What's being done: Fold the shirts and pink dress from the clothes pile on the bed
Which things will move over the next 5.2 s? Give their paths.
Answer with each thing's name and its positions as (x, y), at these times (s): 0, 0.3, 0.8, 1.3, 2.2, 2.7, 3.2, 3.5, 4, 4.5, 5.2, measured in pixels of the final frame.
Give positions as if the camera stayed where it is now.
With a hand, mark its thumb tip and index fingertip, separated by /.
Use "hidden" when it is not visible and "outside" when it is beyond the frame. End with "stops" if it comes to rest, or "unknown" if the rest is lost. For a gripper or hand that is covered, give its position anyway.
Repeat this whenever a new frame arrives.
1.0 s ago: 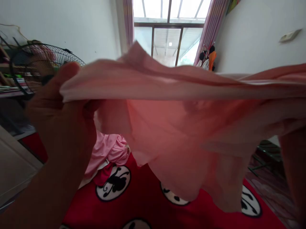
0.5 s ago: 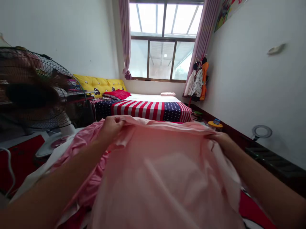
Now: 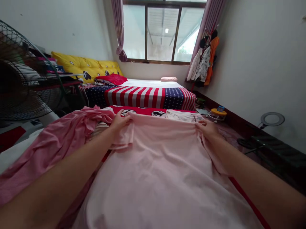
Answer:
light pink printed T-shirt: (160, 169) (164, 177) (170, 172) (157, 180) (157, 203) (156, 202) (161, 182) (164, 178) (159, 177) (155, 176) (159, 172)
left hand: (133, 118)/(131, 115) (127, 158)/(129, 149) (98, 226)/(119, 193) (47, 218)/(74, 203) outside unknown

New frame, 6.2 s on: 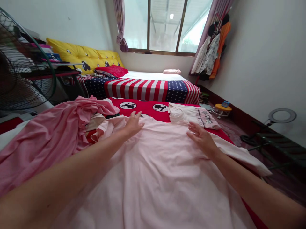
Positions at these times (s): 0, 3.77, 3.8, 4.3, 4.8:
light pink printed T-shirt: (160, 169) (157, 198) (159, 198) (174, 192) outside
left hand: (145, 123)/(143, 113) outside outside outside unknown
right hand: (187, 132)/(188, 122) (156, 111)/(154, 109) (158, 113)/(157, 110) (171, 129)/(172, 126) (171, 189)/(166, 181)

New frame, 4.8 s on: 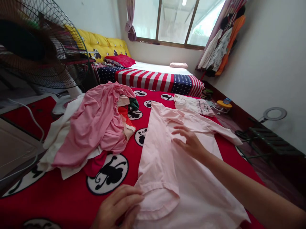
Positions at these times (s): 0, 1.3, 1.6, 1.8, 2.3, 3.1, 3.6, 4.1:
light pink printed T-shirt: (179, 156) (183, 148) (180, 146) (181, 145) (176, 146) (173, 161) (171, 157) (173, 149)
left hand: (137, 208)/(144, 202) (175, 139)/(177, 128) (174, 138)/(173, 130) (174, 138)/(173, 129) (162, 120)/(159, 115) (171, 121)/(168, 117) (169, 115)/(166, 116) (172, 144)/(174, 134)
right hand: (175, 138)/(173, 135) (225, 142)/(232, 134) (234, 132)/(234, 131) (238, 121)/(239, 120) (178, 98)/(180, 95) (222, 191)/(221, 186) (194, 204)/(198, 211) (217, 225)/(213, 216)

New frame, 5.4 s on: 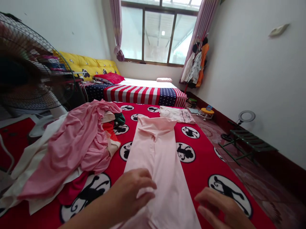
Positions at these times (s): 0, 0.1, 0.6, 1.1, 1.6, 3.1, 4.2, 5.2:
light pink printed T-shirt: (155, 162) (155, 162) (155, 148) (155, 147) (155, 148) (154, 164) (157, 157) (157, 150)
left hand: (152, 192)/(158, 190) (148, 156)/(152, 154) (153, 123)/(151, 122) (152, 120)/(149, 120) (151, 119)/(148, 121) (118, 222)/(139, 211) (138, 129)/(141, 134) (159, 144)/(159, 133)

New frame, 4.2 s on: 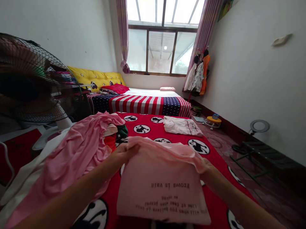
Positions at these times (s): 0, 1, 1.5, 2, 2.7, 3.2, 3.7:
light pink printed T-shirt: (163, 181) (162, 168) (160, 169) (159, 166) (169, 141) (178, 174) (179, 190)
left hand: (140, 147)/(144, 151) (164, 161)/(163, 148) (152, 162)/(153, 155) (153, 189)/(155, 170) (165, 131)/(167, 136) (150, 149)/(152, 145) (152, 183)/(152, 174)
right hand: (187, 160)/(182, 164) (166, 154)/(166, 144) (161, 170)/(162, 157) (160, 192)/(154, 180) (170, 181)/(147, 192) (207, 174)/(194, 165) (208, 177)/(202, 171)

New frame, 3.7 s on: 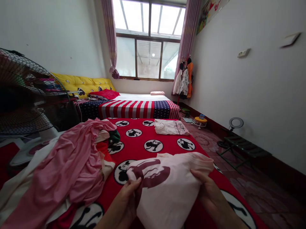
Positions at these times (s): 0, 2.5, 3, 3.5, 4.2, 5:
light pink printed T-shirt: (167, 181) (168, 118) (170, 126) stops
left hand: (144, 178)/(144, 172) (148, 153)/(151, 153) (143, 132)/(144, 131) (142, 134)/(140, 130) stops
right hand: (190, 167)/(186, 163) (176, 108)/(175, 108) (177, 122)/(180, 117) (174, 121)/(177, 118) (163, 132)/(161, 132) (174, 132)/(177, 128)

